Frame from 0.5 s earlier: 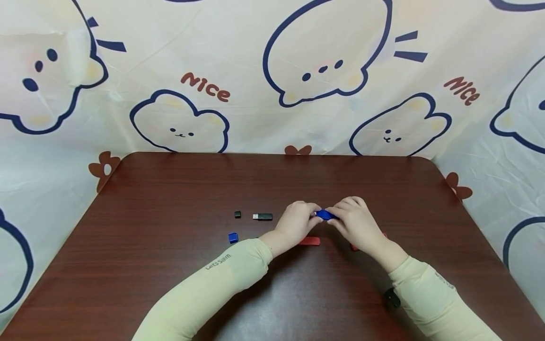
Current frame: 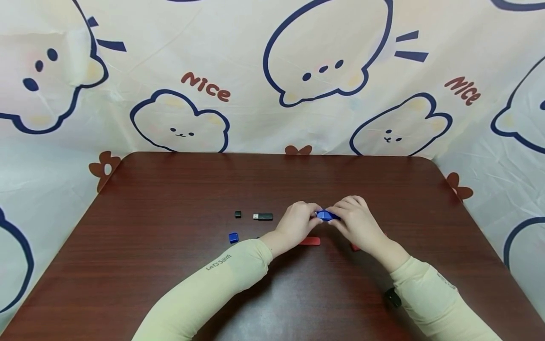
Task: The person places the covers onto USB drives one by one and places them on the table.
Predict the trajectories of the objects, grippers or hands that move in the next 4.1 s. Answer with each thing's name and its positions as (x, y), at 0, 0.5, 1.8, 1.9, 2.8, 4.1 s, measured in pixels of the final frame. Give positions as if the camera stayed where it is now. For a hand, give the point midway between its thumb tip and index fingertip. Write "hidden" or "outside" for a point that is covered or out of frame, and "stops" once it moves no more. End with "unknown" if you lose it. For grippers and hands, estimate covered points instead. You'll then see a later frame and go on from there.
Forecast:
blue USB drive: (330, 216) (330, 218) (332, 213) (332, 213) (335, 213) (346, 213)
blue USB cap: (319, 215) (320, 217) (320, 211) (320, 211) (324, 212) (334, 213)
left hand: (318, 217) (319, 218) (317, 213) (317, 213) (319, 213) (331, 213)
right hand: (322, 217) (322, 218) (325, 214) (326, 213) (330, 212) (341, 214)

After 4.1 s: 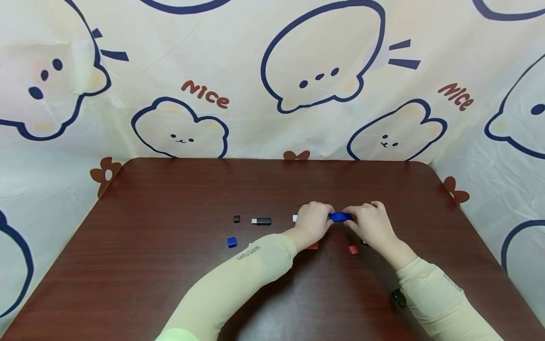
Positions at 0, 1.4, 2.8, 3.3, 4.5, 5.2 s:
left hand: (329, 218) (334, 220) (332, 220) (332, 219) (347, 250) (341, 247)
right hand: (338, 218) (347, 218) (345, 220) (346, 221) (369, 241) (368, 245)

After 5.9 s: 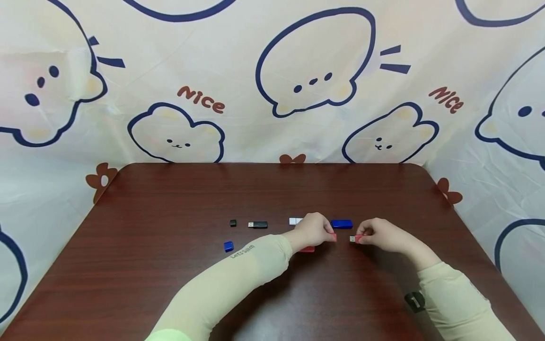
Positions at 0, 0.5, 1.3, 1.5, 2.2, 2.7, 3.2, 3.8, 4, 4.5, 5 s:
red USB drive: (359, 240) (357, 241) (354, 242) (354, 242) (351, 241) (350, 240) (348, 241) (347, 241) (345, 242) (341, 242) (338, 239)
right hand: (352, 240) (349, 242) (347, 244) (347, 244) (343, 242) (342, 242) (341, 243) (339, 243) (338, 243) (334, 243) (331, 240)

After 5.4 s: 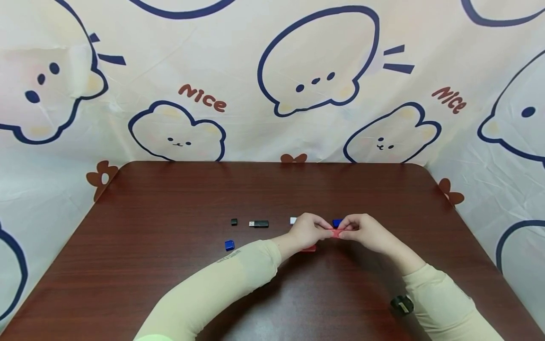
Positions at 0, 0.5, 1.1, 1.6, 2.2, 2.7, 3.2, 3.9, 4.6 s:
red USB drive: (339, 234) (338, 233) (337, 233) (336, 232) (338, 230) (335, 233) (335, 234) (337, 239) (350, 240)
left hand: (328, 233) (327, 234) (326, 233) (324, 232) (321, 233) (322, 235) (322, 235) (325, 240) (334, 243)
right hand: (333, 234) (332, 234) (330, 234) (328, 232) (328, 234) (327, 236) (326, 237) (329, 243) (343, 242)

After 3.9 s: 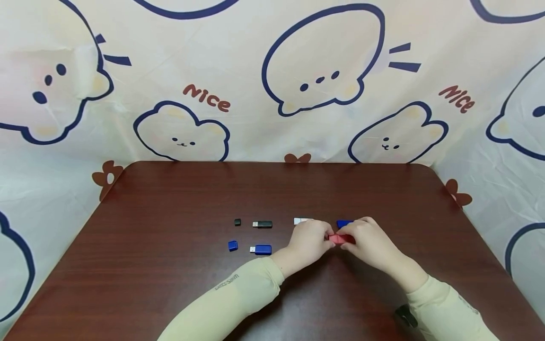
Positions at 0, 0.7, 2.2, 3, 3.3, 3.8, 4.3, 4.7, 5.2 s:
red USB drive: (341, 240) (355, 241) (358, 246) (356, 245) (356, 246) (356, 245) (355, 246) (352, 245) hidden
red USB cap: (331, 239) (343, 240) (348, 245) (347, 245) (347, 245) (346, 245) (346, 245) (346, 245) hidden
left hand: (329, 241) (338, 244) (340, 246) (339, 247) (339, 247) (339, 246) (337, 247) (328, 239) (298, 231)
right hand: (333, 244) (348, 243) (358, 247) (358, 247) (358, 247) (359, 246) (356, 244) (347, 241) (327, 235)

